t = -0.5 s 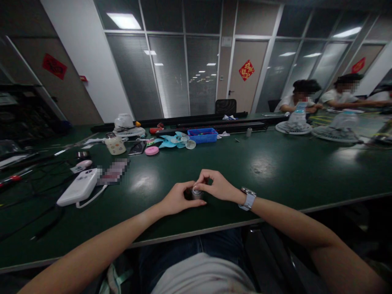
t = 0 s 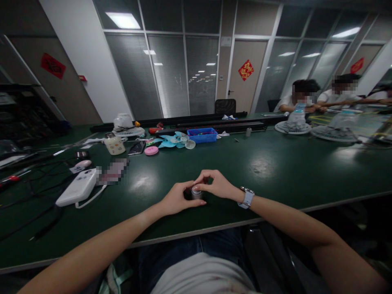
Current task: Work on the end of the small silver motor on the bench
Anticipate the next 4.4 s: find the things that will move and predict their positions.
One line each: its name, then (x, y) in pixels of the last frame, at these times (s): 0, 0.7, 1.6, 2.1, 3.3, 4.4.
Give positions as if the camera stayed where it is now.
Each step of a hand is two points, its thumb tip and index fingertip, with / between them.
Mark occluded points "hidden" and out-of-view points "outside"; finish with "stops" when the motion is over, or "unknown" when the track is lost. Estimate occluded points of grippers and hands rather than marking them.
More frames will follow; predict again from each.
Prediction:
right hand: (193, 189)/(194, 186) (194, 191)/(196, 189) (195, 192)/(194, 190) (194, 191)/(197, 190) (200, 180)/(200, 181) (200, 177)/(197, 171)

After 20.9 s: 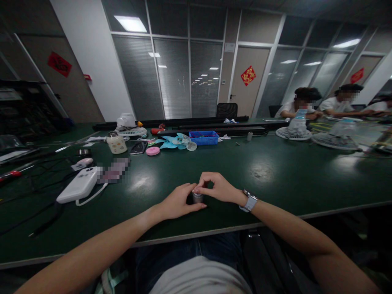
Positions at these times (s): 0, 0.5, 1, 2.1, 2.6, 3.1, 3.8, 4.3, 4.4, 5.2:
right hand: (195, 192)/(199, 193) (197, 193)/(194, 189) (197, 193)/(196, 187) (198, 193)/(197, 186) (197, 194)/(197, 187) (197, 193)/(198, 187) (198, 193)/(197, 192) (199, 193)/(197, 193) (199, 193)/(197, 192) (198, 192)/(197, 184)

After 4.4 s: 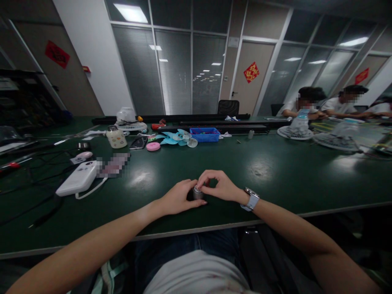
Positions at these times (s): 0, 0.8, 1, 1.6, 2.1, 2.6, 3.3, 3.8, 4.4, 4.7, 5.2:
right hand: (200, 189)/(197, 189) (199, 188)/(198, 180) (199, 188)/(197, 179) (199, 185)/(197, 180) (199, 186)/(198, 183) stops

